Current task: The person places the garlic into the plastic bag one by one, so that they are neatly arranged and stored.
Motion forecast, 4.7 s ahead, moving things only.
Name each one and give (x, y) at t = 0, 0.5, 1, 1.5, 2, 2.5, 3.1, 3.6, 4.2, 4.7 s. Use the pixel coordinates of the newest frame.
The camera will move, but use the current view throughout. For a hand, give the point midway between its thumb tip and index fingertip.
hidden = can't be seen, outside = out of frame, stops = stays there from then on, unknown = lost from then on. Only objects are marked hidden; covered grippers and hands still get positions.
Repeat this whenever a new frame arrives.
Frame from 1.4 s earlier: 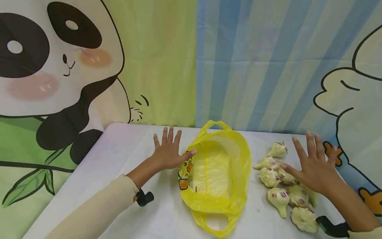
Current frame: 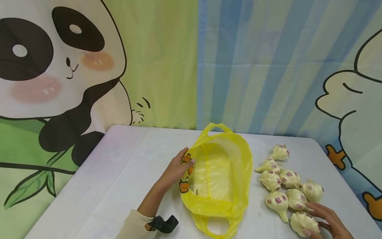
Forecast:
white garlic bulb with purple streaks: (304, 224) (303, 223) (318, 215) (315, 202) (300, 190) (280, 170) (255, 152) (238, 149) (223, 150) (217, 155)
right hand: (302, 214) (298, 219) (314, 210) (313, 196) (298, 183) (279, 165) (254, 149) (236, 146) (220, 147) (213, 152)

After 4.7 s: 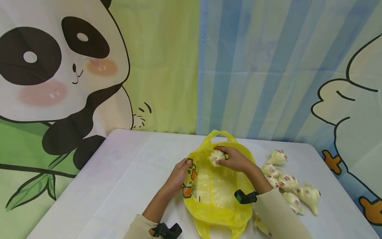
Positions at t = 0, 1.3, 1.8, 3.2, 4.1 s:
white garlic bulb with purple streaks: (217, 158) (214, 166) stops
right hand: (213, 155) (211, 164) (211, 165) (247, 179) (266, 204)

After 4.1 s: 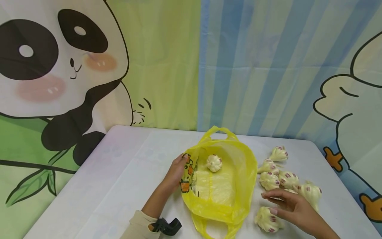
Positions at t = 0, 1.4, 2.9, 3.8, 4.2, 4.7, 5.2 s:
white garlic bulb with purple streaks: (267, 220) (268, 215) (266, 191) (249, 175) (247, 170) (237, 164) (227, 157)
right hand: (266, 201) (266, 208) (267, 184) (250, 168) (248, 163) (239, 157) (227, 151)

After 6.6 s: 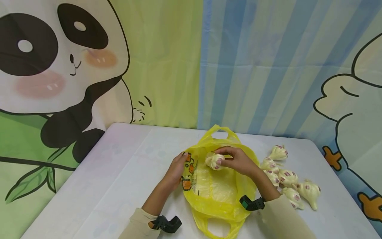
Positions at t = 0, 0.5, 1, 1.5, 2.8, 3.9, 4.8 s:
white garlic bulb with purple streaks: (217, 161) (218, 166) (228, 178) stops
right hand: (214, 158) (215, 162) (216, 163) (217, 163) (253, 188) (297, 198) (296, 198)

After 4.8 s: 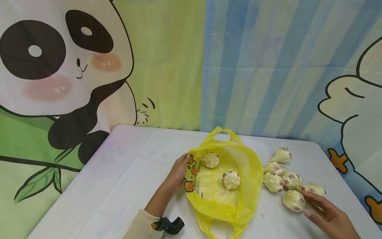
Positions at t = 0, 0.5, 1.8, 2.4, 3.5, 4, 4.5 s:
white garlic bulb with purple streaks: (294, 200) (293, 201) (292, 202) (288, 195) (280, 182) (269, 175) (259, 167)
right hand: (301, 201) (297, 198) (295, 201) (290, 193) (283, 181) (272, 173) (263, 165)

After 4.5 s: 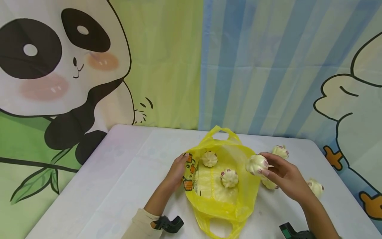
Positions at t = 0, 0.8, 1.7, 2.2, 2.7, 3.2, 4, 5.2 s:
white garlic bulb with purple streaks: (257, 165) (241, 148) (223, 153) (218, 157) (217, 160) (213, 173) stops
right hand: (260, 163) (244, 146) (224, 150) (220, 154) (217, 157) (217, 160) (225, 160) (266, 176)

